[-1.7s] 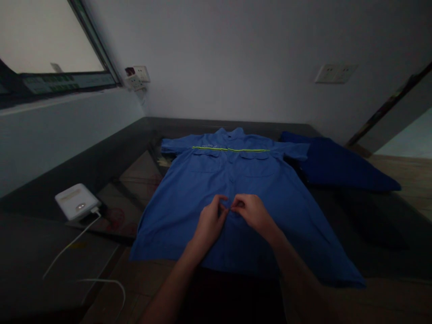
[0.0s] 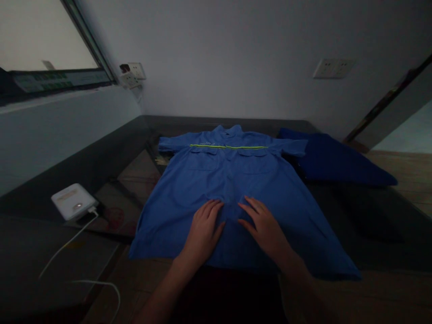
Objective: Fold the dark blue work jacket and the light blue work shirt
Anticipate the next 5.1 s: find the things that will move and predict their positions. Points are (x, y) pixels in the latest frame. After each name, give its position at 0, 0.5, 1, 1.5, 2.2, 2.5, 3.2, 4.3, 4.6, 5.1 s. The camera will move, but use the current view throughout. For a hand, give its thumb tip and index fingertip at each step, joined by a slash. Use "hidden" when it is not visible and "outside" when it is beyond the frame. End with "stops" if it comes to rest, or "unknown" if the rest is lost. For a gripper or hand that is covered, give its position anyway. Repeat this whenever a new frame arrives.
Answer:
left hand: (223, 221)/(225, 205) (218, 236)/(223, 220) (221, 244)/(228, 239) (226, 255)/(229, 252) (225, 253)/(225, 254) (225, 253)/(225, 254) (224, 250)/(227, 253) (225, 246)/(221, 237) (224, 246)/(221, 234) (222, 252)/(224, 234)
right hand: (239, 218)/(237, 204) (247, 231)/(242, 222) (236, 252)/(233, 254) (246, 243)/(242, 243) (238, 249)/(234, 249) (238, 245)/(233, 246) (239, 252)/(231, 250) (233, 249)/(229, 252) (234, 248)/(226, 251) (234, 247)/(229, 256)

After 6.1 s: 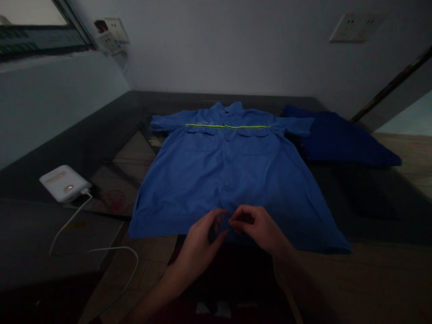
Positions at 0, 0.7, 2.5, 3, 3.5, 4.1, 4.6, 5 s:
light blue work shirt: (227, 163) (227, 163) (226, 164) (227, 166) (230, 136) (226, 160) (225, 165) (224, 167)
right hand: (230, 223)/(231, 225) (231, 223)/(228, 224) (337, 230)/(327, 214) (341, 228)/(336, 207) (379, 127)/(372, 121) (333, 229)/(324, 212) (336, 240)/(331, 221) (349, 225)/(348, 214)

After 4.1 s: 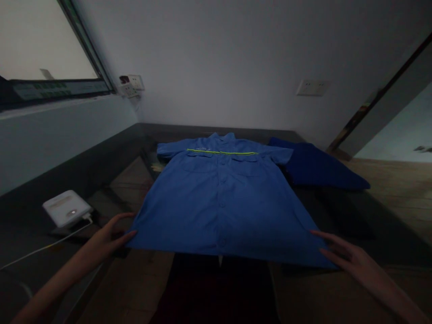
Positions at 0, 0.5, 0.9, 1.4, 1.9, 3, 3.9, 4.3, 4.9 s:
light blue work shirt: (221, 184) (221, 189) (220, 191) (221, 193) (220, 198) (221, 207) (219, 197) stops
right hand: (318, 249)/(310, 233) (323, 260)/(318, 242) (331, 244)/(330, 234) (260, 205)/(257, 192) (267, 220)/(261, 204) (252, 179)/(250, 172) (227, 138)/(226, 138) (222, 143)/(220, 143) (219, 134)/(217, 134)

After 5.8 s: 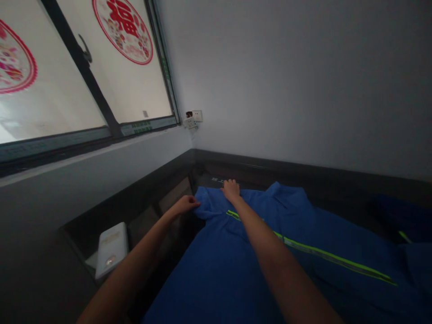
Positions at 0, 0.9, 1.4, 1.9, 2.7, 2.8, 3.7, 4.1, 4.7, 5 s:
light blue work shirt: (260, 297) (257, 301) (264, 295) (269, 302) (268, 294) (265, 289) (269, 297) (261, 290) stops
left hand: (202, 205)/(196, 205) (209, 198)/(214, 193) (217, 199)/(215, 190) (227, 192)/(226, 182) (337, 231)/(339, 221) (337, 231)/(338, 221) unknown
right hand: (222, 188)/(223, 186) (223, 192)/(225, 186) (226, 202)/(229, 192) (417, 241)/(418, 240) outside outside outside outside outside outside

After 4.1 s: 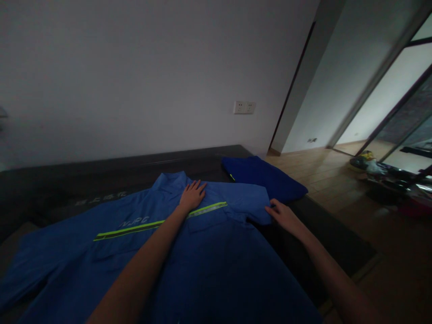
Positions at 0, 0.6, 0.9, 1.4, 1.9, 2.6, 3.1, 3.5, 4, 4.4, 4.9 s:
light blue work shirt: (169, 277) (170, 278) (171, 278) (178, 281) (177, 275) (175, 268) (175, 274) stops
left hand: (205, 192)/(206, 184) (205, 192)/(206, 184) (205, 192)/(206, 183) (204, 190)/(205, 182) (167, 179)/(169, 176) (159, 180)/(157, 183) (153, 186)/(154, 182) (153, 187)/(152, 186) (153, 179)/(154, 178) (154, 178)/(154, 185) (153, 181)/(152, 185)
right hand: (266, 206)/(269, 209) (257, 187)/(260, 186) (259, 175)/(260, 171) (253, 176)/(252, 171) (188, 179)/(186, 180) (174, 174)/(179, 180) (186, 181)/(187, 173) (189, 182)/(188, 178) (186, 177)/(189, 175) (187, 174)/(188, 173) (187, 175)/(187, 172)

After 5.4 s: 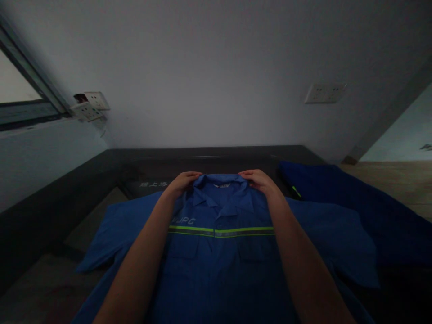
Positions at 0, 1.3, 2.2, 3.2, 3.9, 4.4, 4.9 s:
right hand: (241, 177)/(238, 175) (240, 178)/(240, 177) (238, 178)/(239, 179) (239, 179)/(245, 176) (241, 173)/(240, 172) (219, 181)/(215, 184) (226, 182)/(222, 182)

